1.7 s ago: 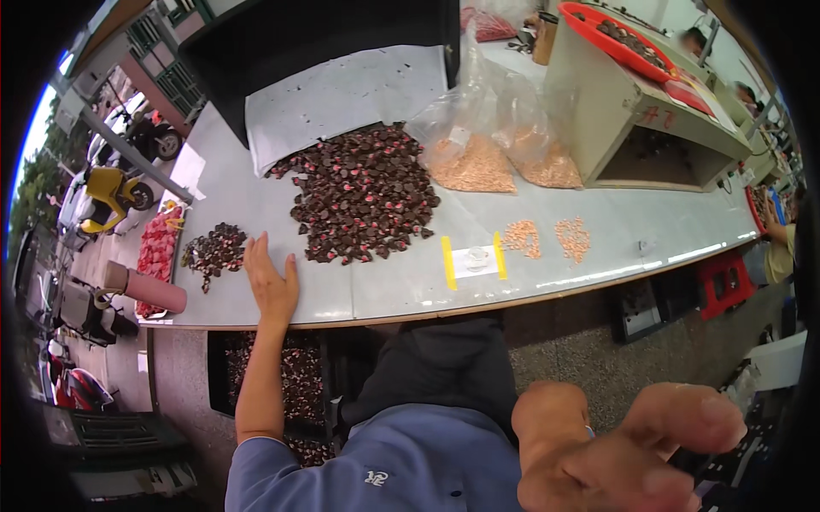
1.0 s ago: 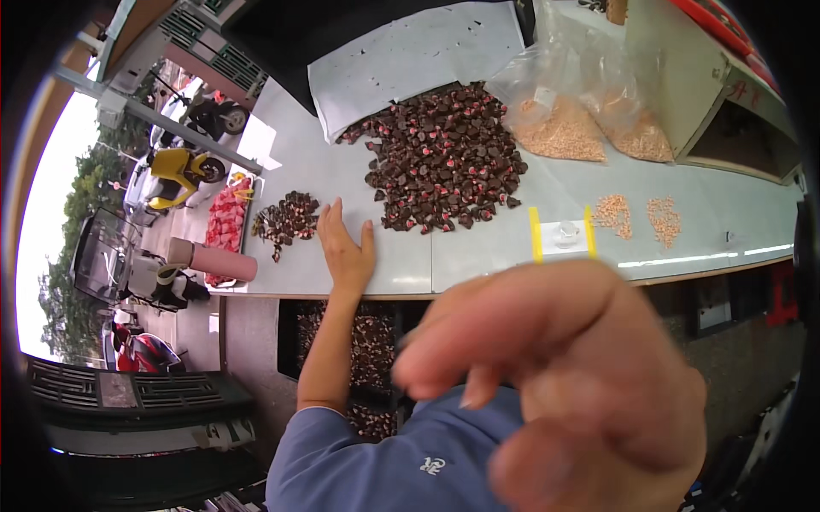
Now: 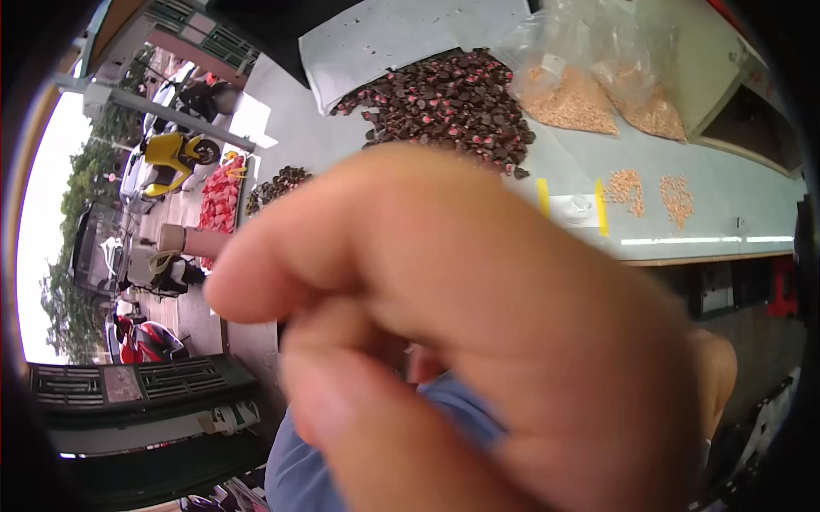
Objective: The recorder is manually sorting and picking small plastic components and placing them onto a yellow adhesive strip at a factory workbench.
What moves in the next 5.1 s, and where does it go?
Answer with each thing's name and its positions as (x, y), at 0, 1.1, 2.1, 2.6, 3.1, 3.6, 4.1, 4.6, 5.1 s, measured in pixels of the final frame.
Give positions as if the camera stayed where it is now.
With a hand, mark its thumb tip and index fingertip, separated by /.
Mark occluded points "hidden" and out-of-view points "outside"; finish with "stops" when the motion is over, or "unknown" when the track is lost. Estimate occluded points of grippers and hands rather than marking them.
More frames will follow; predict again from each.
white paper sheet: (407, 33) (407, 33) (394, 17) outside (400, 17) stops
left hand: (365, 197)/(333, 172) (352, 199)/(326, 177) (394, 44)/(393, 42) outside (374, 65)/(368, 39) (395, 194)/(385, 177) (419, 133)/(404, 110) (449, 85)/(443, 56) (401, 130)/(384, 95)

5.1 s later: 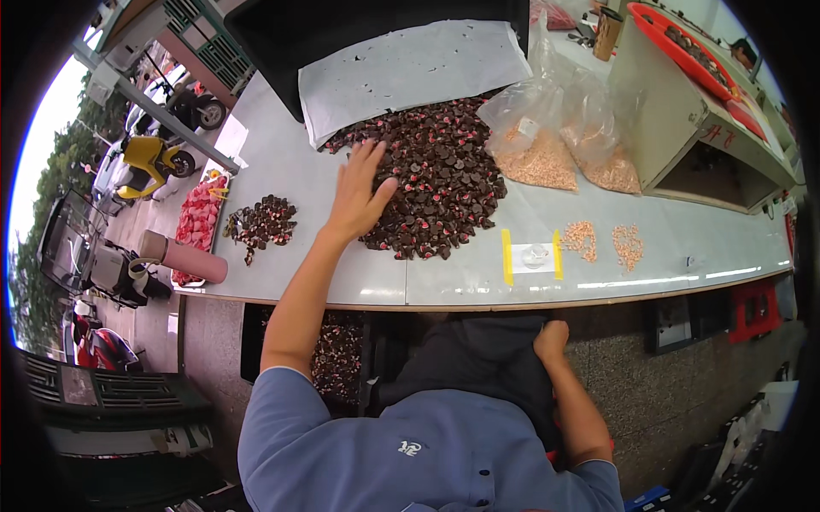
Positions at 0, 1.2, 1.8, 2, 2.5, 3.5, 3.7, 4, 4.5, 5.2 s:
dark brown plastic piece: hidden (455, 265) (473, 277) (490, 285) (487, 300) (492, 287) (497, 287) (502, 286) (496, 291) (506, 283)
tiny peach plastic part: hidden hidden hidden (601, 263) (591, 268) (499, 285) (494, 283) (515, 285) (499, 289) (552, 256)
left hand: (395, 179)/(384, 144) (452, 272)/(450, 260) (473, 285)/(477, 274) (485, 289)/(493, 278) (481, 303)/(491, 298) (493, 289)/(493, 291) (490, 285)/(491, 287) (497, 285)/(499, 283) (495, 295)/(496, 292) (500, 288)/(509, 283)
right hand: (542, 324)/(546, 312) (571, 328)/(576, 323) (596, 268)/(594, 258) (604, 268)/(603, 262) (596, 269)/(602, 268) (502, 291)/(509, 281) (500, 289)/(502, 280) (521, 288)/(526, 278) (506, 293)/(509, 289) (559, 261)/(561, 259)

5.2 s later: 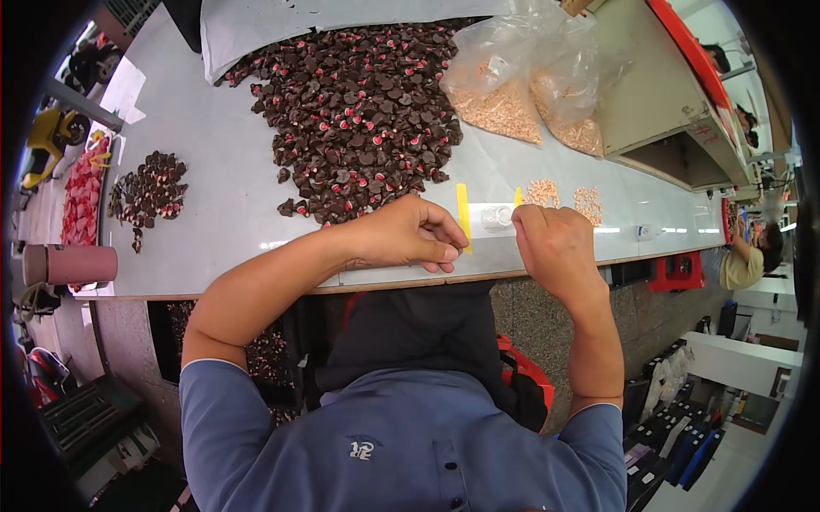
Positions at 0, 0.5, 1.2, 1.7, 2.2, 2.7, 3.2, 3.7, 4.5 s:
dark brown plastic piece: (460, 248) (461, 243) (455, 244) (449, 255) (442, 250) (440, 257) (440, 257) (440, 256) (453, 259)
tiny peach plastic part: (514, 219) (500, 234) (462, 244) (452, 254) (445, 250) hidden hidden hidden hidden
tiny peach plastic part: hidden hidden hidden hidden (584, 232) (466, 245) (459, 250) (452, 255) (456, 259)
left hand: (455, 256)/(462, 247) (455, 246)/(464, 239) (452, 245)/(459, 238) (442, 253)/(453, 246) (433, 249)/(444, 243) (436, 255)/(439, 252) (433, 255)/(436, 254) (442, 260)/(438, 258) (452, 258)/(449, 258)
right hand: (521, 224)/(526, 223) (510, 236)/(513, 234) (473, 248)/(474, 248) (596, 237)/(592, 237) (583, 238)/(586, 239) (471, 255)/(478, 246) (451, 263)/(457, 254) (461, 262)/(466, 251) (464, 262)/(468, 255)

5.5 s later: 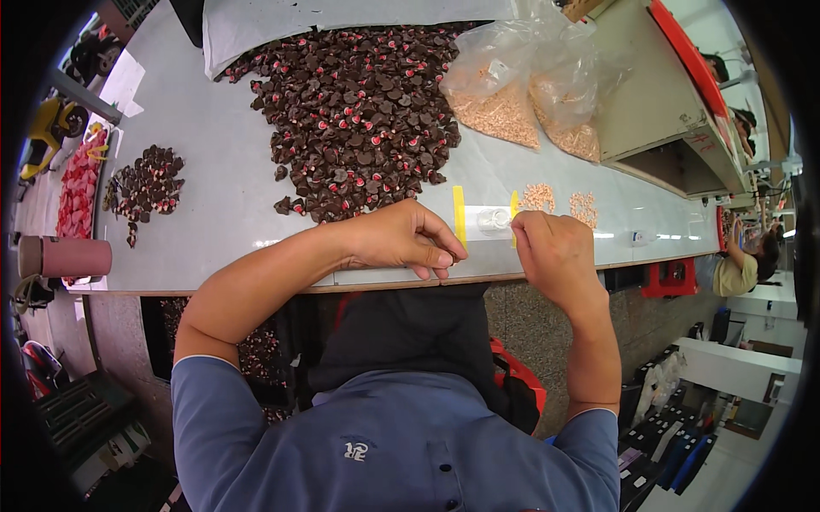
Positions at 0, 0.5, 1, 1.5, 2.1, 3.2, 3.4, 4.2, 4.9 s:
dark brown plastic piece: (455, 260) (460, 257) (458, 253) (449, 255) (440, 244) hidden hidden hidden hidden
dark brown plastic piece: hidden hidden hidden hidden hidden (289, 204) (268, 209) (431, 229) (448, 254)
tiny peach plastic part: (512, 223) (509, 214) (466, 249) (453, 254) (442, 240) hidden hidden hidden hidden
tiny peach plastic part: hidden hidden hidden hidden hidden hidden hidden (539, 229) (455, 248)
left hand: (451, 263)/(458, 258) (456, 256)/(461, 253) (452, 249)/(460, 246) (450, 252)/(457, 250) (439, 239)/(447, 236) (288, 216)/(288, 197) (267, 217)/(266, 202) (428, 233)/(441, 223) (450, 256)/(447, 256)
right hand: (520, 230)/(524, 227) (526, 226)/(528, 224) (478, 250)/(481, 248) (471, 247)/(481, 240) (553, 229)/(557, 230) (548, 231)/(552, 232) (544, 228)/(547, 227) (542, 234)/(544, 234) (461, 255)/(468, 242)

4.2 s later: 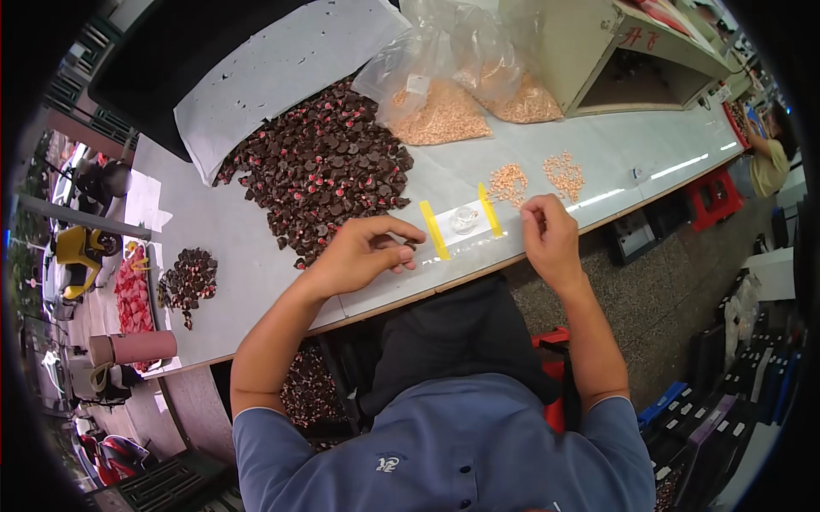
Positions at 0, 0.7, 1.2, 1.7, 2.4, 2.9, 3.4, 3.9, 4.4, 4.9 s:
dark brown plastic piece: (410, 247) (434, 263) (437, 269) (441, 269) (444, 256) (437, 252) (436, 254) (434, 256) stops
tiny peach plastic part: (521, 209) (434, 257) (438, 264) (440, 265) (476, 211) (454, 247) (437, 251) (433, 253) (433, 259) (434, 259)
left hand: (407, 251)/(419, 238) (435, 265)/(437, 266) (437, 269)/(436, 268) (439, 273)/(440, 271) (435, 265)/(445, 252) (434, 257)/(441, 247) unknown
right hand: (526, 212)/(527, 211) (443, 261)/(442, 247) (446, 264)/(446, 257) (449, 264)/(448, 260) (487, 212)/(490, 210) (462, 244)/(463, 242) (450, 251)/(449, 246) (445, 255)/(444, 252) (572, 198)/(571, 196) (581, 203)/(586, 200)

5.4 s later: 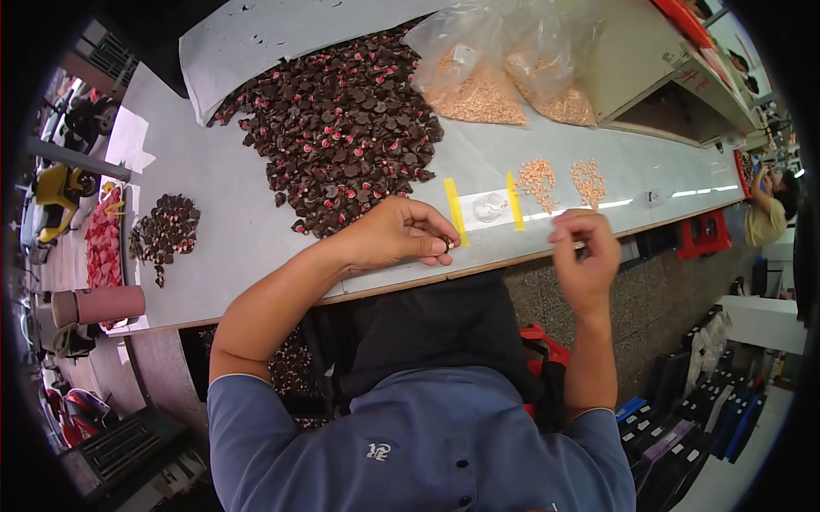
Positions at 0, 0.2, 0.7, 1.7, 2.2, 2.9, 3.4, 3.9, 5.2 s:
tiny peach plastic part: (553, 228) (475, 236) (452, 237) (488, 225) (502, 200) (456, 236) (446, 246) (440, 244) hidden
left hand: (444, 246)/(452, 237) (445, 249)/(450, 243) (448, 242)/(450, 243) (450, 251)/(454, 248) (450, 248)/(460, 241) (448, 239)/(458, 233) (442, 247)/(452, 243) (435, 245)/(445, 242) (304, 234)/(290, 218)
right hand: (560, 226)/(563, 221) (482, 240)/(485, 230) (465, 240)/(464, 230) (496, 227)/(497, 224) (510, 205)/(515, 204) (468, 238)/(470, 234) (456, 240)/(467, 229) (524, 219)/(531, 213) (559, 213)/(563, 212)

